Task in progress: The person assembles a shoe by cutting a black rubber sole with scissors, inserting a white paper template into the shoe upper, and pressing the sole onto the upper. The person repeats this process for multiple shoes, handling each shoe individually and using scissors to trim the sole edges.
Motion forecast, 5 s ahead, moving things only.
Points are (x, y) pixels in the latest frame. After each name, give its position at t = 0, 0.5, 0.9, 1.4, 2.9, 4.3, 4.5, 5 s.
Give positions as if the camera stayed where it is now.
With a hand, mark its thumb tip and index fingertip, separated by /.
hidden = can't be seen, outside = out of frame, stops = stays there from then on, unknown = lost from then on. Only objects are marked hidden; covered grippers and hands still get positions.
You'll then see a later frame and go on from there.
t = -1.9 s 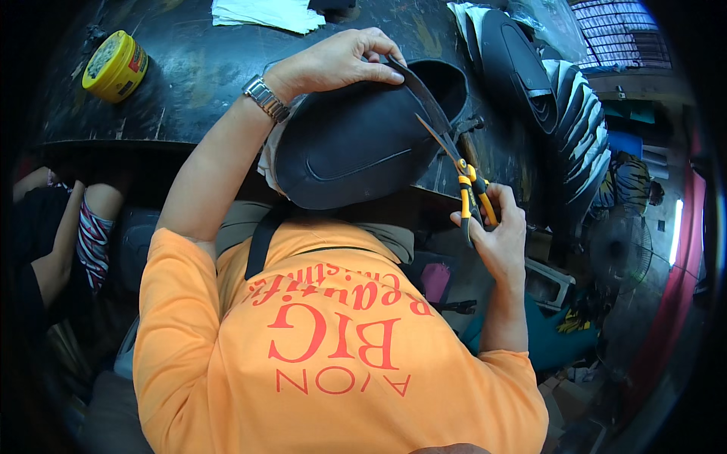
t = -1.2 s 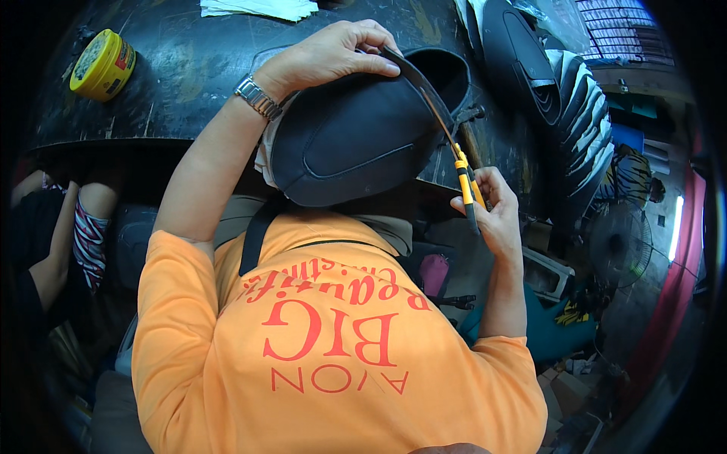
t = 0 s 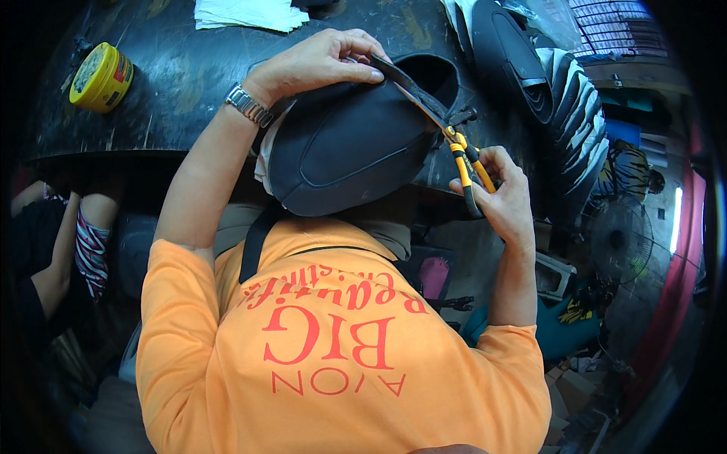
yellow and black scissors: (454, 141) (453, 139) (452, 132) (453, 129) (506, 170) stops
black shoe upper with white lining: (350, 138) (351, 138) (351, 139) (358, 143) (375, 144) (516, 58) (522, 58) (523, 58)
left hand: (376, 78)/(382, 72) (377, 75)/(382, 72) (377, 76)/(386, 74) (379, 77)/(387, 72) (395, 97)/(408, 81) (296, 98)/(299, 82) (310, 109)/(310, 67) (304, 36)/(311, 16)
right hand: (449, 184)/(477, 170) (448, 180)/(472, 168) (453, 172)/(478, 163) (459, 169)/(480, 159) (501, 129)/(512, 115) (540, 118)/(546, 109) (524, 96)/(550, 86) (354, 135)/(350, 101)

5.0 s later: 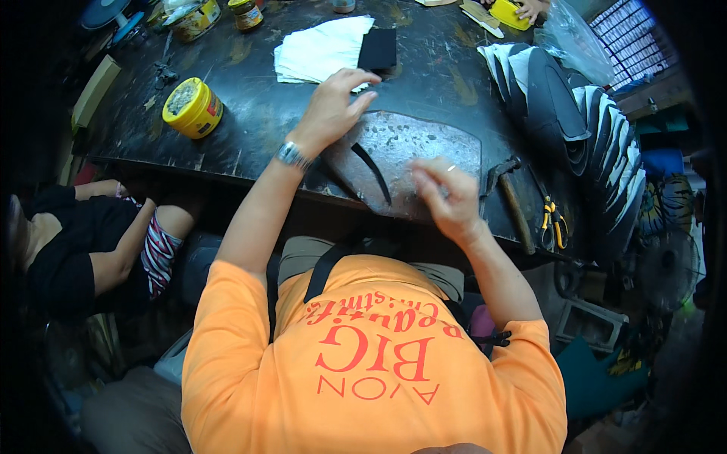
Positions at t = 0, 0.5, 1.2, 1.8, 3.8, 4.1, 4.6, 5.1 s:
large stack of black shoe uppers: hidden (197, 268) (197, 268) (223, 284) (440, 111) (441, 112) (440, 115) (460, 112)
left hand: (370, 96)/(374, 79) (344, 101)/(346, 83) (247, 322)/(235, 324) (278, 318)/(245, 300) (393, 162)/(394, 133) (405, 169)/(404, 137) (394, 149)/(390, 127) (420, 133)/(407, 114)
right hand: (413, 183)/(410, 154) (402, 193)/(391, 187) (404, 194)/(395, 186) (400, 195)/(393, 187) (440, 192)/(450, 172) (450, 193)/(460, 166) (445, 192)/(458, 144) (496, 181)/(501, 153)

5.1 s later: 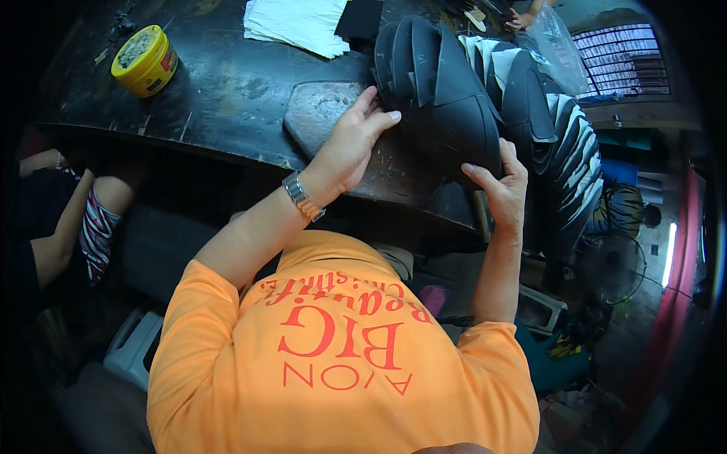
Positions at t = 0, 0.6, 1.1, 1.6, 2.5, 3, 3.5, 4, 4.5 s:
large stack of black shoe uppers: (437, 96) (471, 106) (469, 110) (460, 107) (451, 109) (445, 113) (442, 111) stops
left hand: (395, 112)/(379, 90) (446, 121)/(451, 114) (447, 124)/(446, 108) (438, 119)/(440, 108) (442, 135)/(441, 120) (432, 143)/(430, 121) (426, 150)/(426, 129) (428, 152)/(428, 132) (421, 154)/(422, 132)
right hand: (465, 170)/(473, 144) (503, 184)/(506, 160) (496, 188)/(504, 161) (495, 189)/(502, 164) (493, 187)/(504, 165) (495, 197)/(502, 177) (488, 207)/(497, 183) (488, 208)/(497, 185) (502, 210)/(512, 185)

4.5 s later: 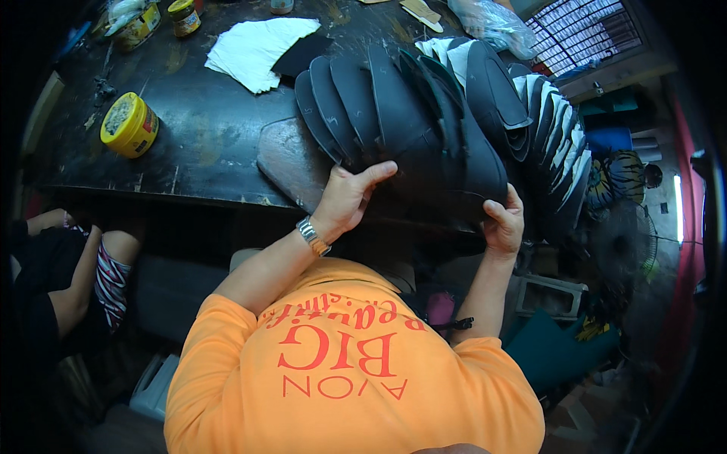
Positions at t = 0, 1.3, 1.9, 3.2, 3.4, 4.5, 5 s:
large stack of black shoe uppers: (398, 127) (181, 252) (194, 318) (154, 300) (154, 300) hidden hidden
small stack of black shoe uppers: hidden (431, 108) (382, 105) (214, 121) (215, 116) (219, 123) (219, 123)
left hand: (388, 168)/(387, 148) (155, 297)/(155, 274) (186, 348)/(186, 338) (239, 176)/(237, 147) (247, 151)/(245, 126) (334, 104)/(337, 88) (329, 201)/(340, 177)
right hand: (485, 206)/(491, 179) (477, 181)/(481, 149) (411, 158)/(418, 133) (293, 123)/(279, 99) (364, 166)/(357, 157) (415, 218)/(414, 208) (383, 213)/(381, 201)

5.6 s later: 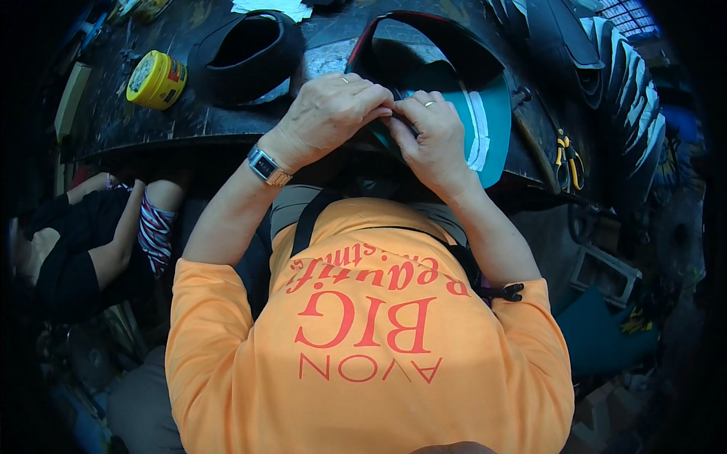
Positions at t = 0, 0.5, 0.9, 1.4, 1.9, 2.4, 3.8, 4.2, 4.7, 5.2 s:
black shoe upper with teal lining: (437, 93) (433, 95) (435, 97) (438, 102) (437, 104) (433, 100) (420, 102) (421, 104) (421, 101) (428, 106)
left hand: (380, 116)/(383, 100) (375, 110)/(384, 86) (377, 100)/(378, 93) (387, 94)/(383, 85) (384, 105)/(392, 95) (385, 106)/(394, 93) (383, 115)/(389, 104) (381, 116)/(388, 101) stops
right hand: (387, 121)/(394, 113) (402, 109)/(406, 106) (384, 148)/(385, 122) (377, 157)/(368, 123) (374, 160)/(369, 127) (387, 168)/(382, 135) (513, 109)/(521, 86) (533, 172)/(530, 75) (507, 145)/(504, 28) (565, 120)/(557, 54)

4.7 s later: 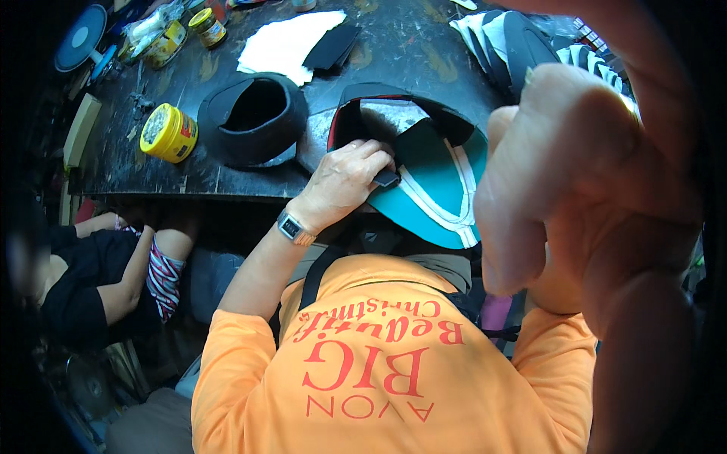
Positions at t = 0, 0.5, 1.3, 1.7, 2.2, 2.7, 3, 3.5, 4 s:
yellow and black scissors: (549, 181) (549, 181) (549, 181) (549, 181) (549, 181) (551, 181) (549, 181) (569, 182) (441, 239)
black shoe upper with teal lining: (415, 161) (421, 165) (417, 167) (418, 167) (417, 166) (427, 165) stops
left hand: (379, 177)/(386, 164) (375, 179)/(389, 166) (370, 179)/(387, 166) (370, 178)/(385, 163) (370, 181)/(387, 165) (386, 172)/(394, 162) (388, 175)/(397, 162) (392, 166)/(399, 156) (389, 166)/(391, 156)
right hand: (479, 218)/(476, 118) (534, 179)/(527, 116) (599, 204)/(593, 167) (606, 208)/(597, 176) (660, 204)/(642, 159) (562, 199)/(566, 194) (555, 200)/(561, 195) (564, 210)/(560, 196) (475, 249)/(451, 269)

